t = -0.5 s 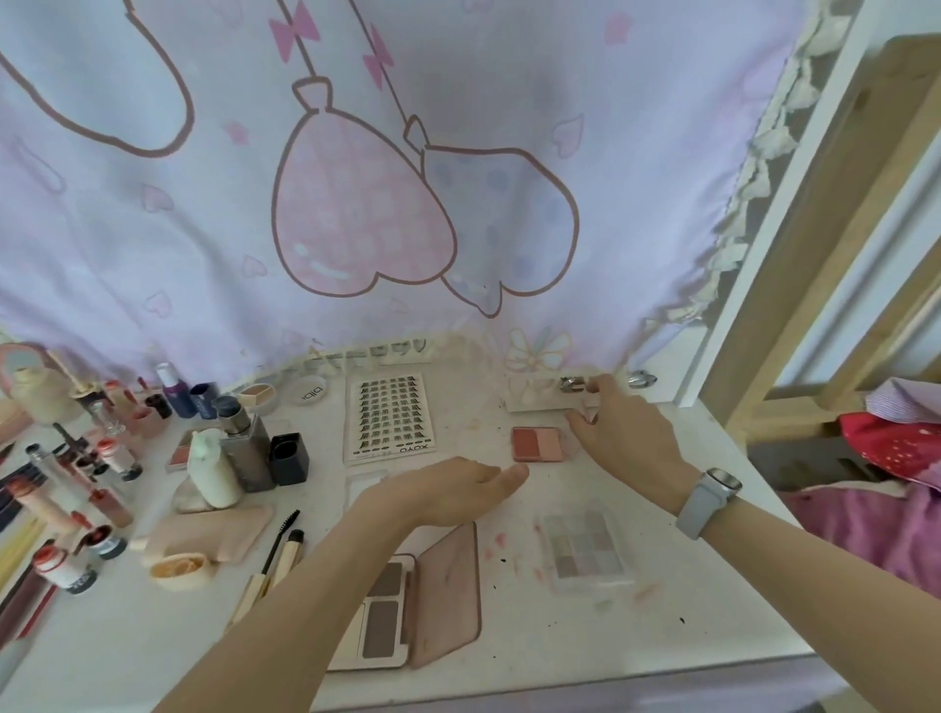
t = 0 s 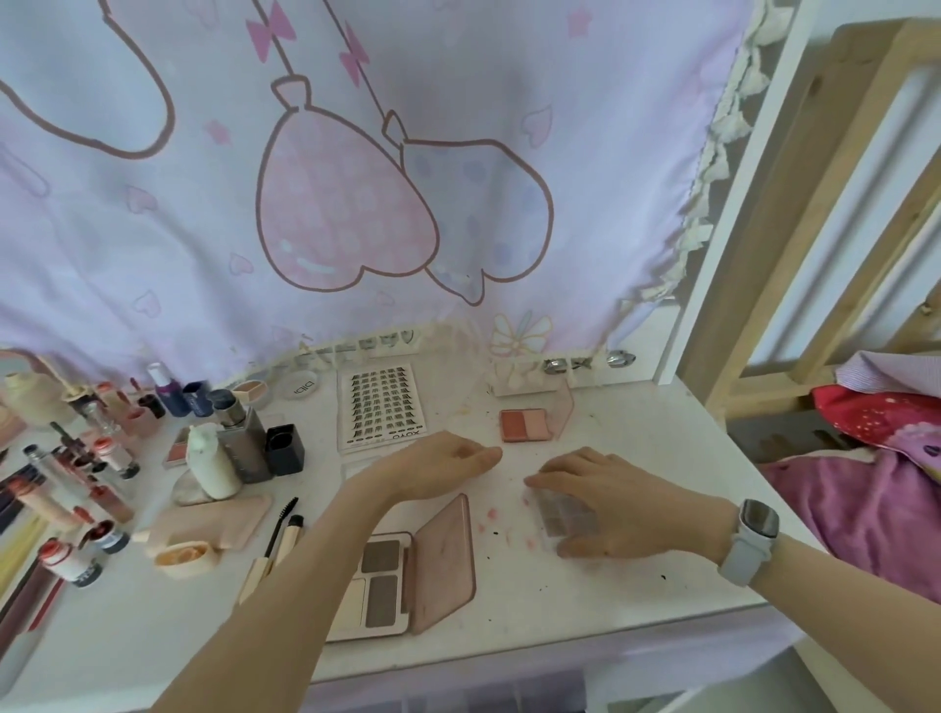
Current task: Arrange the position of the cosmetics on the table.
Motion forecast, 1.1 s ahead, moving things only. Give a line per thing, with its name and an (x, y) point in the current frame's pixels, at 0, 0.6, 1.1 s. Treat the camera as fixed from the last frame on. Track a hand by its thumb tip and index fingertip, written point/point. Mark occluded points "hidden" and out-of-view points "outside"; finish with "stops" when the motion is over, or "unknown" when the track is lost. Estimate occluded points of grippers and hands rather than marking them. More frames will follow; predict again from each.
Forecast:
clear square eyeshadow palette: (565, 517) (488, 396) (480, 385)
left hand: (500, 446)/(493, 452) (491, 369)/(521, 362) (489, 378)/(472, 312)
right hand: (548, 542)/(517, 466) (467, 462)/(503, 303) (503, 421)/(482, 374)

